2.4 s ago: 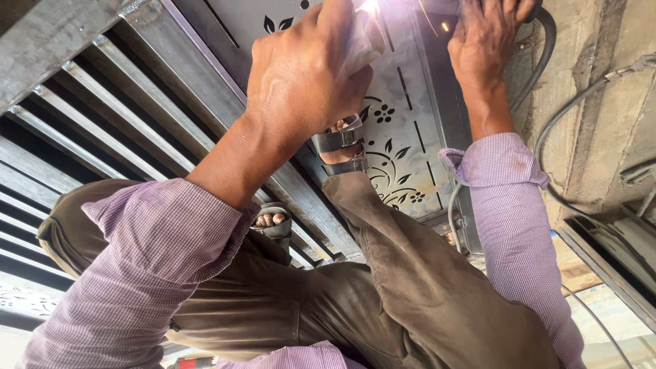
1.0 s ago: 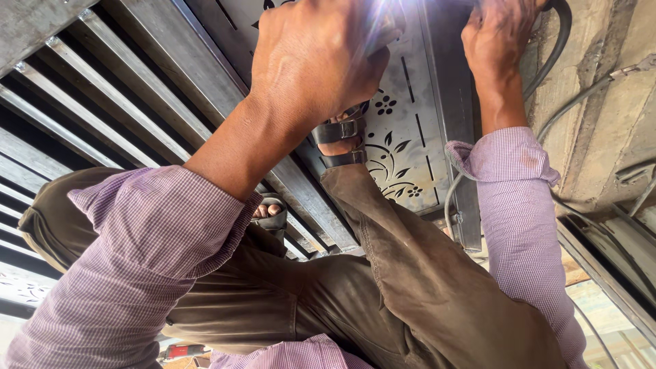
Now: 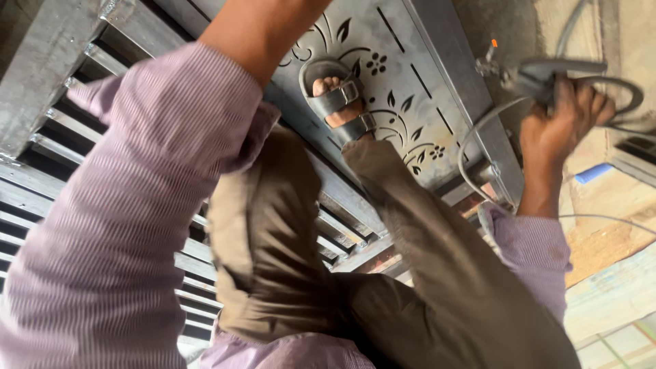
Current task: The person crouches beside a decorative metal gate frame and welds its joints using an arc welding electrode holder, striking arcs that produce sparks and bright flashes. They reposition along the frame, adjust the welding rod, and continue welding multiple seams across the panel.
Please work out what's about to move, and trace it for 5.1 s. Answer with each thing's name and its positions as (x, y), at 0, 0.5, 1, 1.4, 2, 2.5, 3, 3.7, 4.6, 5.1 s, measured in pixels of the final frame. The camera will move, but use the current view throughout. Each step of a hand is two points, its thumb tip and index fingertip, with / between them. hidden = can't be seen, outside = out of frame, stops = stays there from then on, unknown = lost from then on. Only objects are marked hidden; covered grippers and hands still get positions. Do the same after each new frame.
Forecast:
black welding electrode holder: (548, 80) (558, 69) (456, 4) outside outside outside outside outside (569, 158) (547, 115)
small sledge hammer: hidden hidden hidden (351, 15) (366, 28) (370, 26) (373, 27) (376, 27) hidden hidden
right hand: (544, 117)/(555, 88) (551, 106)/(566, 79) (470, 23)/outside (465, 7)/outside outside outside outside outside (553, 179)/(576, 165) (549, 130)/(550, 118)

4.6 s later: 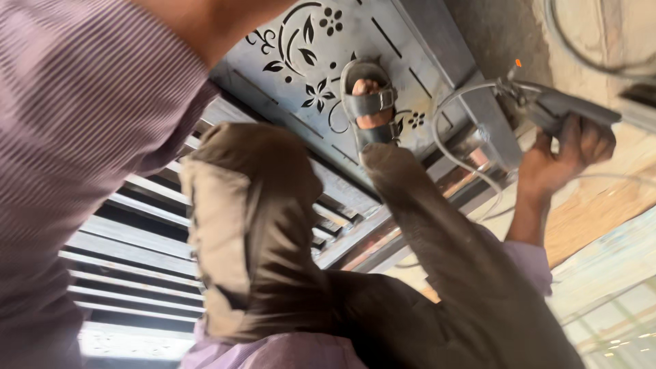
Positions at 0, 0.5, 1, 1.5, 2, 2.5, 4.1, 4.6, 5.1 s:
black welding electrode holder: (559, 111) (531, 63) outside outside outside outside outside outside outside
small sledge hammer: hidden hidden (346, 27) (347, 11) (352, 12) (360, 9) (371, 2) outside outside
right hand: (542, 138)/(566, 118) (534, 81)/(535, 65) (451, 1)/outside outside outside outside outside outside (442, 1)/outside

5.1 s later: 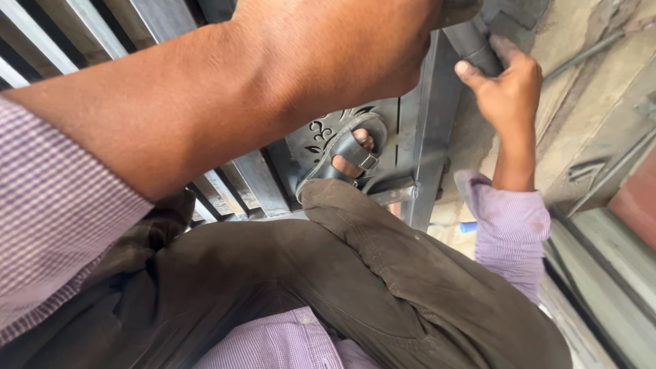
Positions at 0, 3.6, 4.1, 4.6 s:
black welding electrode holder: (474, 43) (482, 48) (482, 45) (591, 62)
small sledge hammer: (458, 10) hidden hidden (443, 10)
right hand: (457, 70)/(493, 34) (480, 77)/(500, 34) (479, 75)/(498, 32) (554, 98)/outside

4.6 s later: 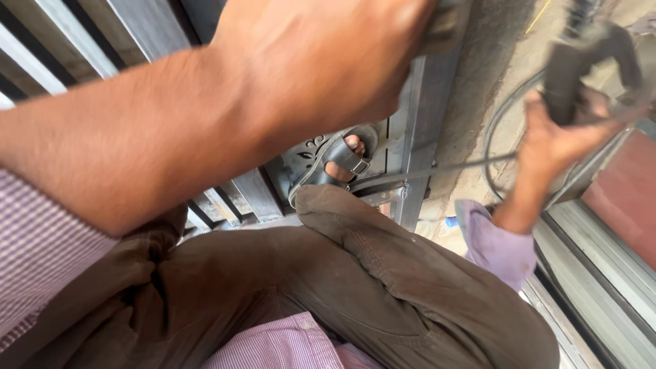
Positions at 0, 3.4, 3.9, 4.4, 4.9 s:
black welding electrode holder: (569, 70) (206, 277) (237, 305) (290, 274) (293, 267)
small sledge hammer: (441, 26) hidden (284, 71) (254, 52) (247, 47)
right hand: (535, 104)/(632, 91) (211, 270)/(208, 268) (252, 293)/(250, 296) (297, 265)/(293, 273) (302, 255)/(296, 263)

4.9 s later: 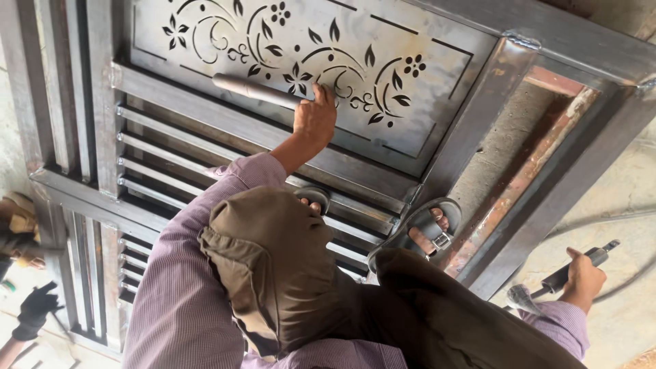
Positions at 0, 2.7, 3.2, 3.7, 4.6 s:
black welding electrode holder: (576, 269) hidden (655, 289) (635, 263) (612, 254)
left hand: (325, 117)/(321, 86) (204, 224)/(180, 223) (233, 138)/(224, 122) (288, 75)/(279, 64) (313, 96)/(270, 40)
right hand: (570, 243)/(579, 262) (651, 182)/outside (649, 250)/outside (630, 233)/outside (612, 226)/(655, 230)

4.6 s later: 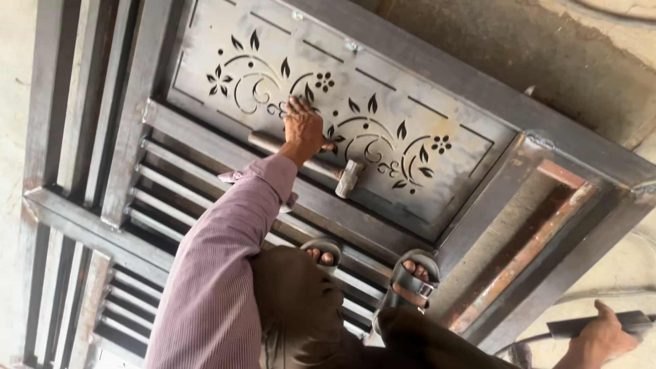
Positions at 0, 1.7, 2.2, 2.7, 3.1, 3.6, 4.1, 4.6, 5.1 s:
black welding electrode holder: (600, 325) (568, 152) (621, 222) (509, 340) outside (547, 361) (541, 307) (467, 280) (469, 292)
long thin welding rod: hidden hidden hidden hidden outside outside (536, 305) (477, 214) (361, 230)
left hand: (332, 150)/(299, 97) (279, 254)/(257, 246) (278, 212)/(260, 196) (535, 329)/(574, 237) outside outside unknown
right hand: (599, 299)/(636, 305) (617, 143)/(609, 134) (641, 196)/(636, 190) (526, 327)/(524, 320) outside/(515, 360) (560, 351)/(563, 341) (547, 294)/(553, 283) (446, 286)/(469, 254) (449, 289)/(466, 263)

